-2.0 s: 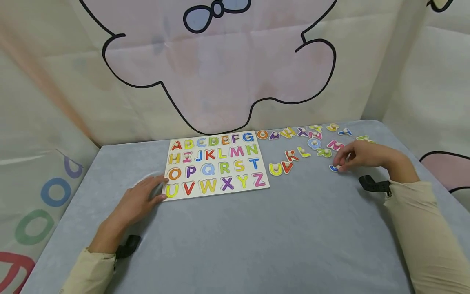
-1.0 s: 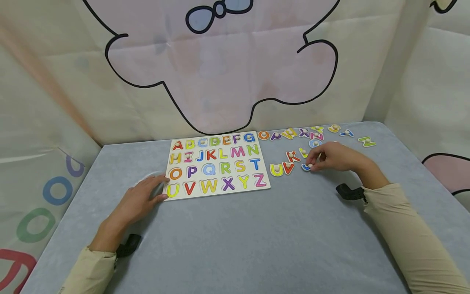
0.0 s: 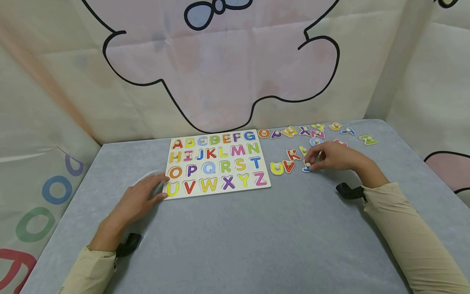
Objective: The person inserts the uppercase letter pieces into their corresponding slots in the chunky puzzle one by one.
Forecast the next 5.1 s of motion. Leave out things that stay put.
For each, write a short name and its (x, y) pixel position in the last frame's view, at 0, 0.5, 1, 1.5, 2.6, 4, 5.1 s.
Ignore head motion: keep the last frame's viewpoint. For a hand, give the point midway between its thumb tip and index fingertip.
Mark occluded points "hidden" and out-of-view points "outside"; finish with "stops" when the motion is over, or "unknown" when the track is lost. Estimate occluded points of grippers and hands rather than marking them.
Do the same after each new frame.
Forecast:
blue letter J piece: (307, 167) (306, 166) (296, 161) (295, 156) (209, 154) (200, 154) (200, 154)
red letter K piece: (293, 154) (293, 154) (293, 154) (293, 154) (293, 154) (293, 154) (283, 152)
right hand: (312, 167) (311, 167) (302, 162) (299, 157) (211, 154) (284, 145) (286, 152)

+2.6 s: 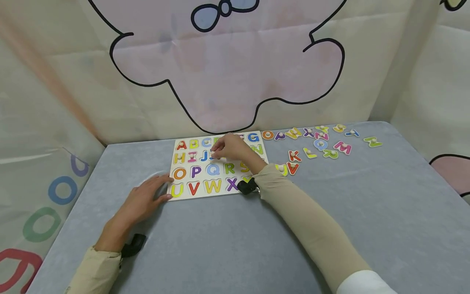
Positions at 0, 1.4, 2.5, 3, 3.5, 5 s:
red letter K piece: (295, 156) (295, 156) (287, 154) (286, 153) (281, 150) (214, 155)
right hand: (215, 155) (289, 147) (290, 154) (289, 154) (282, 150) (215, 154)

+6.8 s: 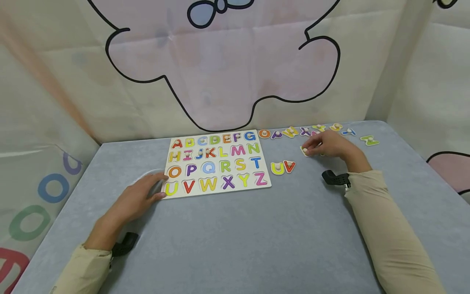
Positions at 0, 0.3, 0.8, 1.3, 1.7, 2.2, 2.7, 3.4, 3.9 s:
yellow-green letter L piece: (305, 150) (303, 150) (301, 151) (276, 148) (251, 148) (232, 150) (223, 150) stops
right hand: (309, 152) (307, 151) (304, 151) (279, 147) (253, 147) (233, 150) (224, 151) (236, 142) (293, 138)

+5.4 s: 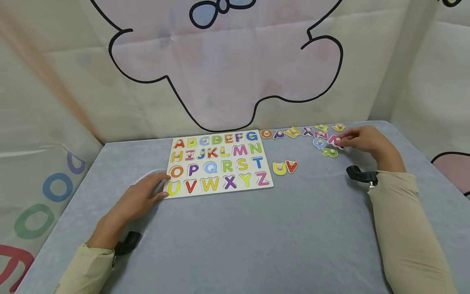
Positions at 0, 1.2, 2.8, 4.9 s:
pink letter M piece: (336, 141) (301, 152) (240, 150) (239, 150)
right hand: (340, 141) (305, 152) (242, 152) unknown

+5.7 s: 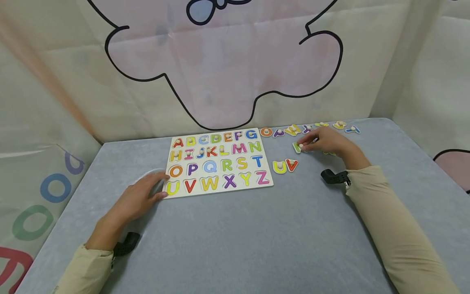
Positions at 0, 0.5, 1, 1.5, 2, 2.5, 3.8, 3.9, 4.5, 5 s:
green letter N piece: (300, 146) (299, 147) (284, 143) (258, 148) (254, 146) stops
orange letter O piece: (266, 131) (266, 131) (266, 131) (266, 131) (266, 131) (266, 131) (272, 142) (274, 146) stops
right hand: (304, 146) (303, 148) (289, 144) (263, 150) (260, 147) (297, 135) (275, 142) (277, 146) stops

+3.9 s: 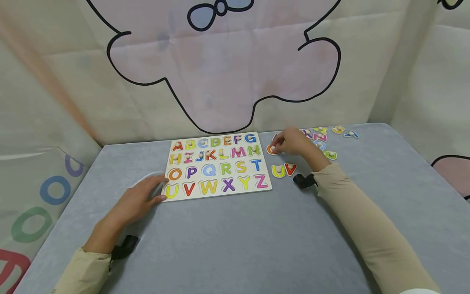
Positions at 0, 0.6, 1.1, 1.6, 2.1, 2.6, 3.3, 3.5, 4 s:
orange letter O piece: (273, 149) (273, 150) (274, 150) (252, 151) (208, 165) (187, 170) (174, 174) stops
right hand: (275, 149) (278, 150) (278, 150) (254, 152) (210, 166) (188, 170) (177, 174) (178, 172) (209, 161)

